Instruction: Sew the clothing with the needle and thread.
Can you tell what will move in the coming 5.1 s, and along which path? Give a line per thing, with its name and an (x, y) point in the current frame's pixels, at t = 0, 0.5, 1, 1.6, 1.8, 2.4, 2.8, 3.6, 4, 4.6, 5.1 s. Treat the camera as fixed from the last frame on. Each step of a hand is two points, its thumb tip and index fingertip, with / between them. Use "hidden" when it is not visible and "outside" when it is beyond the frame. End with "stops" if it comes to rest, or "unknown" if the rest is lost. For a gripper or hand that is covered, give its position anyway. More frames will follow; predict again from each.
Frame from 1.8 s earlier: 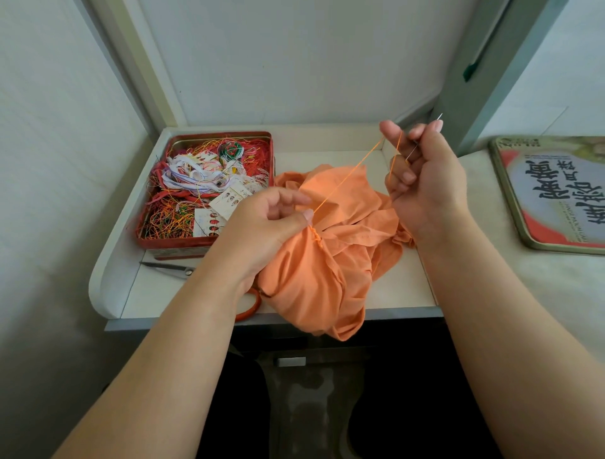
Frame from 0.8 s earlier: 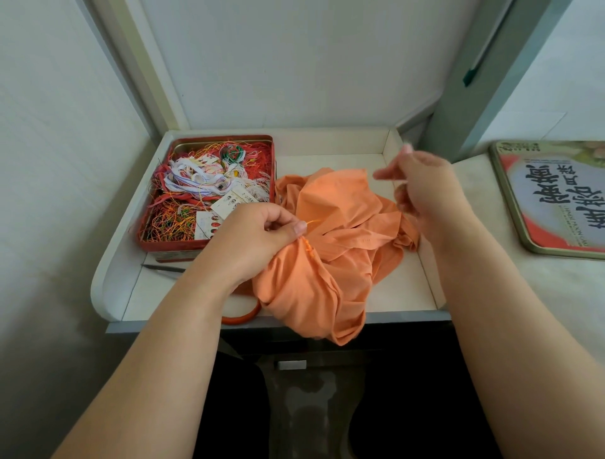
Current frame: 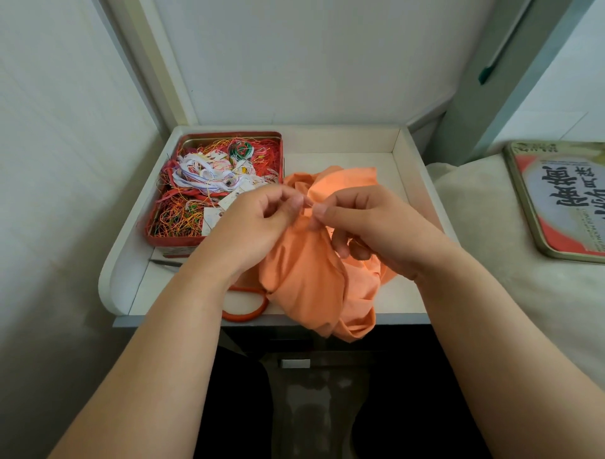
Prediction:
orange garment: (321, 256) (322, 255) (324, 253) (332, 256) (336, 256) (333, 258) (326, 256) (330, 256) (338, 258) (346, 255) (346, 256)
sewing needle with orange thread: (317, 208) (320, 214) (321, 213) (325, 202) (333, 201) (331, 207) (320, 204) (323, 201) (335, 196) (400, 143) (401, 144)
left hand: (304, 196)/(313, 207) (298, 200)/(305, 212) (310, 203)/(308, 216) (321, 206)/(323, 206) (330, 213)/(329, 214) (319, 211)/(326, 212) (305, 198)/(311, 202) (319, 203)/(322, 204) (336, 223)/(341, 229) (350, 231)/(363, 224) (352, 233)/(370, 241)
right hand: (314, 209)/(314, 230) (313, 212)/(318, 232) (318, 206)/(328, 226) (326, 194)/(332, 200) (334, 190)/(339, 187) (339, 209)/(330, 171) (326, 206)/(329, 163) (319, 193)/(330, 217) (332, 189)/(334, 223) (390, 141)/(376, 168) (385, 140)/(367, 167)

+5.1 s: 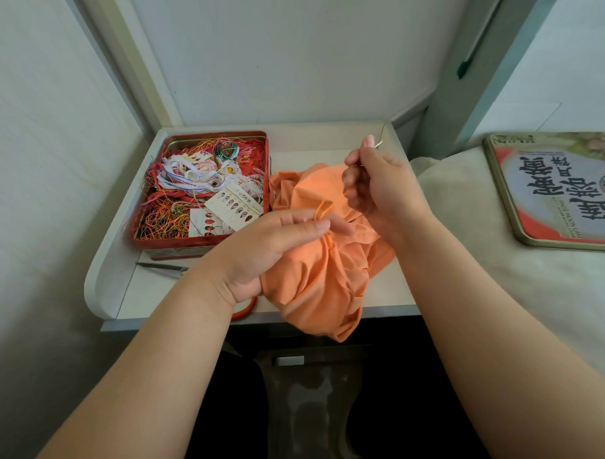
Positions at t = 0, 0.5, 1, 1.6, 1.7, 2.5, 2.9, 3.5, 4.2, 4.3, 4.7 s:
orange garment: (327, 251) (326, 248) (324, 245) (317, 249) (315, 248) (320, 245) stops
sewing needle with orange thread: (379, 139) (439, 142) (461, 141) (343, 186) (332, 195) (391, 132) (414, 127) (414, 129) (416, 128) (419, 128) (426, 121)
left hand: (332, 228)/(350, 235) (312, 217)/(332, 221) (292, 196)/(310, 192) (294, 195)/(293, 175) (292, 194)/(294, 174) (298, 195)/(291, 194) (322, 205)/(337, 220) (325, 238)/(335, 210) (302, 210)/(312, 194) (301, 212)/(310, 198) (305, 217)/(310, 211)
right hand: (364, 136)/(347, 162) (434, 129)/(404, 127) (463, 134)/(431, 125) (339, 177)/(349, 203) (326, 187)/(340, 215) (391, 120)/(386, 147) (415, 113)/(402, 132) (414, 114)/(399, 134) (416, 113)/(400, 134) (421, 111)/(403, 133) (425, 108)/(403, 133)

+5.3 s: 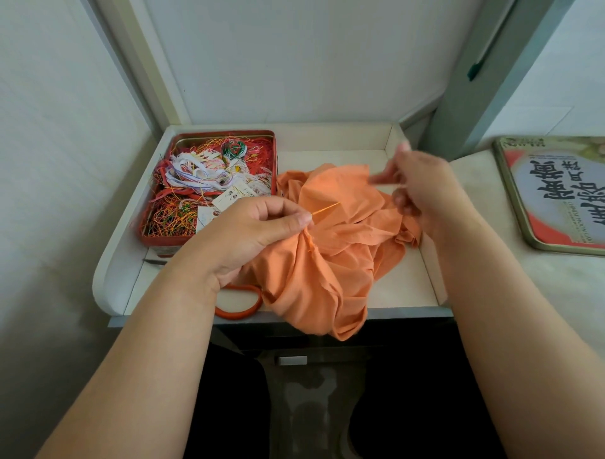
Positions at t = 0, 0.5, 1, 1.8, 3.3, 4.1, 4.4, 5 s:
orange garment: (329, 249) (315, 243) (311, 251) (310, 253) (318, 251) (322, 252) (327, 250) (328, 250)
sewing needle with orange thread: (402, 151) (380, 171) (321, 168) (305, 220) (302, 212) (317, 200) (347, 168) (378, 137)
left hand: (310, 220)/(313, 222) (257, 175)/(264, 182) (282, 185)/(287, 188) (283, 207)/(284, 215) (292, 204)/(296, 206) (315, 214)/(321, 215) (316, 224)/(326, 220) (327, 231)/(325, 222)
right hand: (395, 154)/(387, 175) (377, 163)/(363, 195) (318, 174)/(311, 199) (298, 220)/(317, 238) (299, 217)/(307, 246) (314, 192)/(328, 216) (344, 165)/(336, 192) (373, 137)/(357, 161)

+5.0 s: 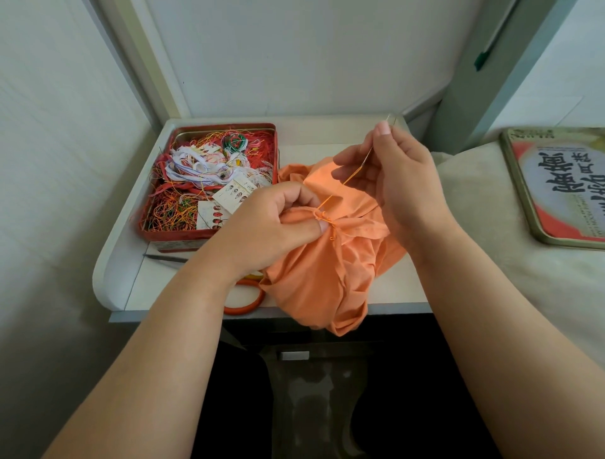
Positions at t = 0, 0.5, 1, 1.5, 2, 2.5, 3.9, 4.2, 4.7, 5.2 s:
sewing needle with orange thread: (383, 128) (347, 161) (393, 129) (410, 122) (413, 116) (407, 118) (436, 101) (446, 96) (411, 119) (393, 129)
left hand: (329, 225)/(327, 216) (325, 209)/(325, 217) (354, 241)/(355, 248) (333, 222)/(349, 230) (313, 208)/(308, 171) (321, 213)/(345, 208) (340, 238)/(338, 262) (343, 237)/(369, 256) (312, 198)/(320, 183) (298, 174)/(309, 185)
right hand: (377, 128)/(361, 153) (343, 157)/(351, 182) (390, 127)/(383, 150) (412, 122)/(392, 139) (416, 115)/(406, 142) (410, 114)/(399, 144) (439, 98)/(416, 128) (449, 96)/(422, 126) (412, 115)/(404, 144) (392, 121)/(392, 145)

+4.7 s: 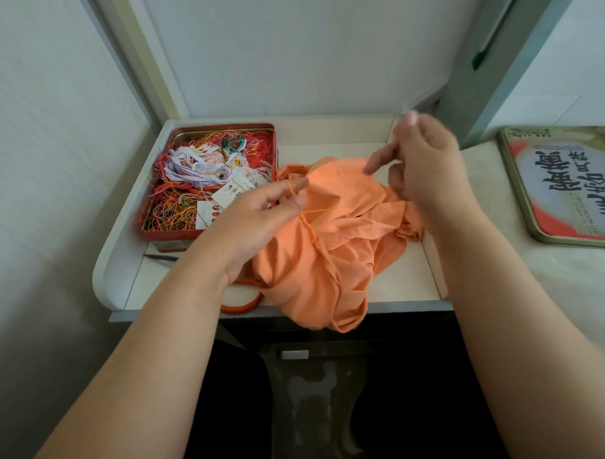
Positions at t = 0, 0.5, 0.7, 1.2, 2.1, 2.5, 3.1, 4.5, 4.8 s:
orange garment: (330, 241) (327, 241) (330, 240) (334, 241) (334, 247) (333, 251) stops
sewing needle with orange thread: (407, 118) (390, 129) (414, 117) (425, 113) (442, 123) (466, 130) (374, 179) (310, 236) (313, 234)
left hand: (310, 197)/(317, 182) (296, 173)/(306, 184) (310, 183)/(314, 190) (311, 185)/(324, 180) (300, 231)/(307, 241) (301, 236)/(298, 254) (293, 217)/(294, 232) (277, 211)/(282, 227) (292, 218)/(285, 229)
right hand: (408, 114)/(400, 144) (388, 120)/(389, 144) (412, 110)/(410, 131) (422, 110)/(420, 129) (439, 121)/(433, 141) (467, 125)/(454, 147) (376, 177)/(360, 189) (306, 235)/(307, 247) (309, 230)/(318, 242)

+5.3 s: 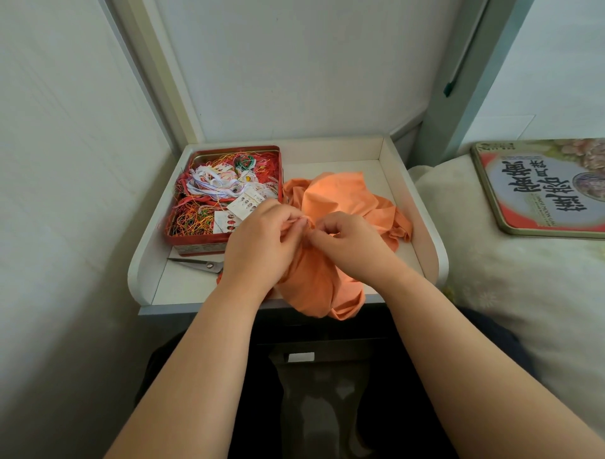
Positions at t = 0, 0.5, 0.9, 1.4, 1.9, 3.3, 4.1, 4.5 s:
sewing needle with orange thread: (312, 229) (319, 210) (346, 194) (342, 190) (331, 196) (365, 174) (401, 167) (406, 166)
left hand: (303, 219)/(305, 219) (314, 229)/(318, 227) (316, 234)/(324, 238) (314, 222)/(319, 227) (305, 213)/(312, 225) (331, 257)/(319, 279) (328, 257)/(347, 271) (319, 237)/(309, 198)
right hand: (307, 226)/(318, 246) (314, 207)/(324, 238) (349, 193)/(338, 213) (343, 186)/(331, 209) (331, 190)/(328, 213) (365, 170)/(355, 192) (396, 162)/(394, 171) (397, 170)/(401, 177)

